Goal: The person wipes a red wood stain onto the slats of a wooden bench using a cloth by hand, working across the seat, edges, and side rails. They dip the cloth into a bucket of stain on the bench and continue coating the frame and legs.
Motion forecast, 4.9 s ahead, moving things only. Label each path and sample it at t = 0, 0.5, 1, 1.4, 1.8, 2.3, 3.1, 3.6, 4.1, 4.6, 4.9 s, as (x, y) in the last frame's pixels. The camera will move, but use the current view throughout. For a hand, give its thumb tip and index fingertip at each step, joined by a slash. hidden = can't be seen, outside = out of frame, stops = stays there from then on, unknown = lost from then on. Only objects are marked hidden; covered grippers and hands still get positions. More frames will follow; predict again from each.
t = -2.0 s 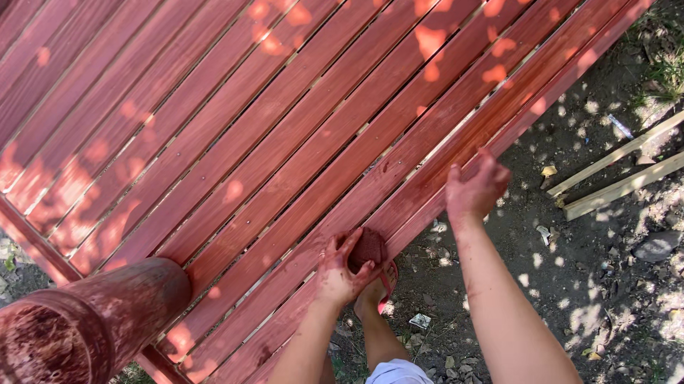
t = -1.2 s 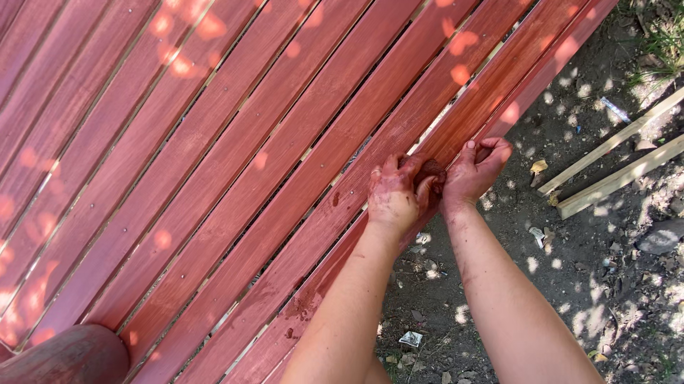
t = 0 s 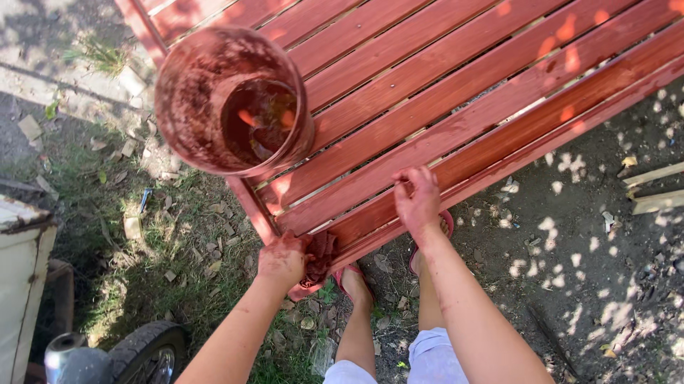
red-stained cloth: (317, 257) (331, 247) (446, 194) (335, 258) (393, 219) (398, 205) (354, 233) (497, 153) (451, 160) (368, 206) (475, 147)
left hand: (315, 255)/(313, 237) (319, 268)/(322, 231) (439, 212)/(434, 186) (333, 250)/(341, 239) (411, 223)/(395, 213) (395, 229)/(379, 192) (342, 245)/(331, 230) (483, 167)/(467, 149) (377, 184)/(369, 172) (340, 195)/(333, 179) (435, 168)/(426, 148)
right hand: (398, 182)/(397, 177) (426, 167)/(423, 161) (485, 157)/(484, 148) (461, 160)/(461, 154) (470, 151)/(469, 147) (417, 207)/(412, 184) (378, 230)/(377, 217) (521, 145)/(508, 131) (460, 177)/(453, 128) (371, 223)/(359, 193) (471, 169)/(466, 140)

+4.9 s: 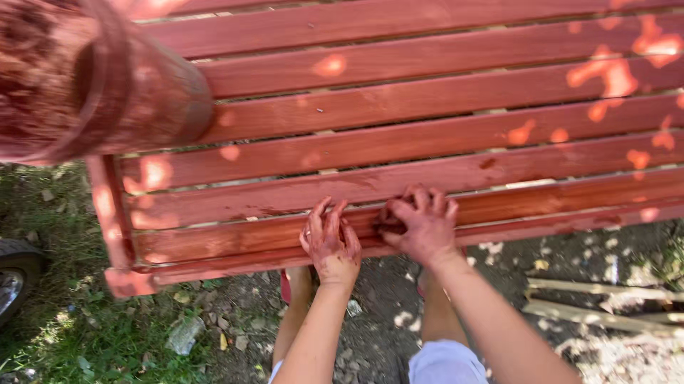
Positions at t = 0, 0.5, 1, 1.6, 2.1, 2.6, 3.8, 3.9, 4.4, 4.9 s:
red-stained cloth: (395, 217) (606, 192) (416, 208) (659, 176) outside (519, 195) (379, 170) (316, 177) (358, 168) outside
left hand: (343, 225)/(342, 201) (395, 207)/(383, 185) (387, 212)/(373, 185) (377, 212)/(358, 189) (503, 193)/(487, 168) (493, 194)/(482, 168) (366, 222)/(331, 220) (329, 242)/(294, 242) (395, 211)/(364, 198) (576, 127)/(560, 100)
right hand: (383, 237)/(390, 206) (587, 205)/(608, 176) (410, 225)/(416, 197) (641, 190)/(662, 166) outside (523, 220)/(527, 178) (385, 202)/(373, 160) (329, 205)/(306, 166) (379, 189)/(349, 165) outside

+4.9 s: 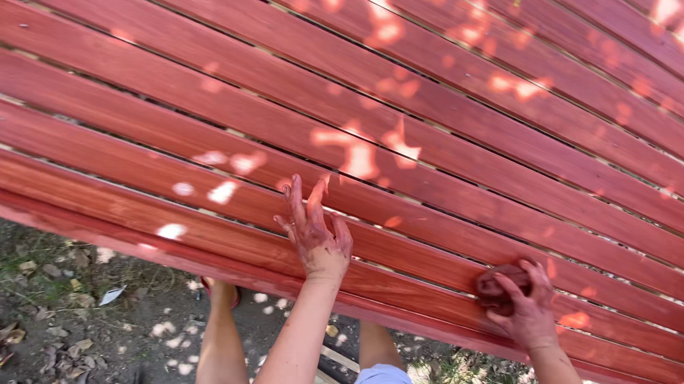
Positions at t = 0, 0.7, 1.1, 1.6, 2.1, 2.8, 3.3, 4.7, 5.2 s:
red-stained cloth: (499, 288) (250, 172) (180, 129) (532, 255) (569, 310) (443, 281) (662, 375) (431, 289) (654, 356)
left hand: (333, 214)/(321, 181) (202, 197)/(170, 162) (145, 192)/(113, 148) (401, 244)/(411, 212) (461, 251)/(475, 223) (457, 256)/(480, 231) (550, 306)/(571, 285) (453, 295)/(465, 272) (527, 339)/(539, 314)
right hand: (490, 314)/(499, 276) (250, 202)/(244, 149) (215, 186)/(177, 129) (519, 286)/(548, 257) (541, 316)/(581, 313) (427, 305)/(439, 286) (647, 374)/(663, 371) (427, 323)/(428, 306) (639, 368)/(652, 355)

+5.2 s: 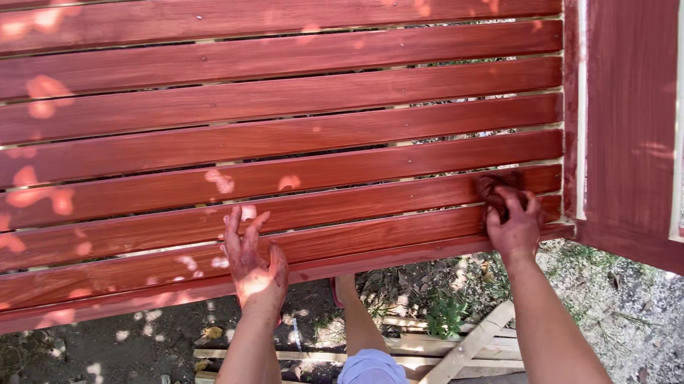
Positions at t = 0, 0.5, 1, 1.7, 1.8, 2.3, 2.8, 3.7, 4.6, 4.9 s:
red-stained cloth: (498, 192) (563, 212) (455, 233) (512, 229) (457, 237) (229, 263) (248, 244) outside outside outside
left hand: (271, 248)/(269, 216) (306, 230)/(305, 200) (322, 227)/(323, 196) (340, 235)/(342, 203) (321, 226)/(320, 197) (140, 265)/(118, 237) (128, 323)/(99, 312) outside outside outside
right hand: (490, 213)/(497, 192) (556, 219)/(570, 202) (448, 250)/(460, 234) (500, 244)/(515, 235) (445, 255)/(457, 247) (247, 298)/(227, 277) (276, 261)/(249, 253) outside outside outside

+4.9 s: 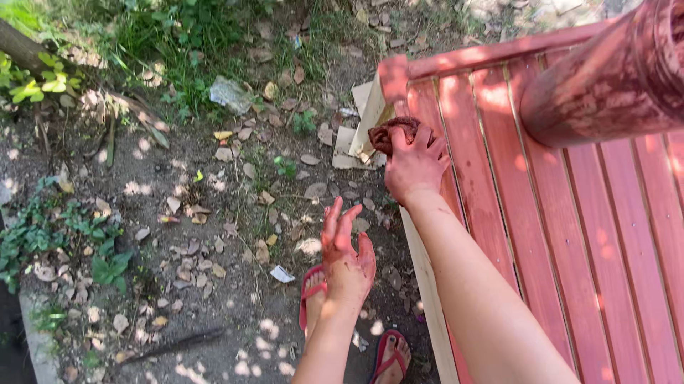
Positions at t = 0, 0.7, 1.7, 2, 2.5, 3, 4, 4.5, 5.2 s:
red-stained cloth: (392, 134) (407, 230) outside outside outside outside outside outside outside
left hand: (358, 238)/(356, 207) (391, 228)/(407, 203) outside outside outside outside outside outside outside
right hand: (391, 161)/(396, 134) (393, 267)/(396, 238) outside outside outside outside outside outside outside

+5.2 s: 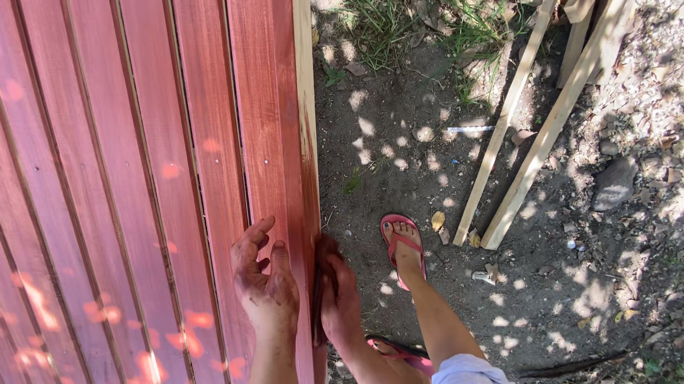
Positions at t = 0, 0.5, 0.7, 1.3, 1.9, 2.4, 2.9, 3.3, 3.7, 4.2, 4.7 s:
red-stained cloth: (322, 283) (315, 105) (322, 195) (317, 44) (316, 243) (312, 132) outside (312, 118) outside (324, 178) outside
left hand: (280, 245)/(270, 222) (269, 236)/(261, 213) (267, 225)/(258, 203) (270, 211)/(260, 188) (225, 195)/(217, 167) (236, 113)/(226, 91) (266, 64)/(258, 38) (239, 3)/outside outside outside outside
right hand: (329, 279)/(330, 257) (317, 113)/(316, 98) (328, 179)/(320, 160) (319, 52)/(323, 40) (326, 224)/(328, 192) (315, 138)/(314, 109) outside (317, 122)/(321, 90) outside (325, 155)/(320, 155) outside

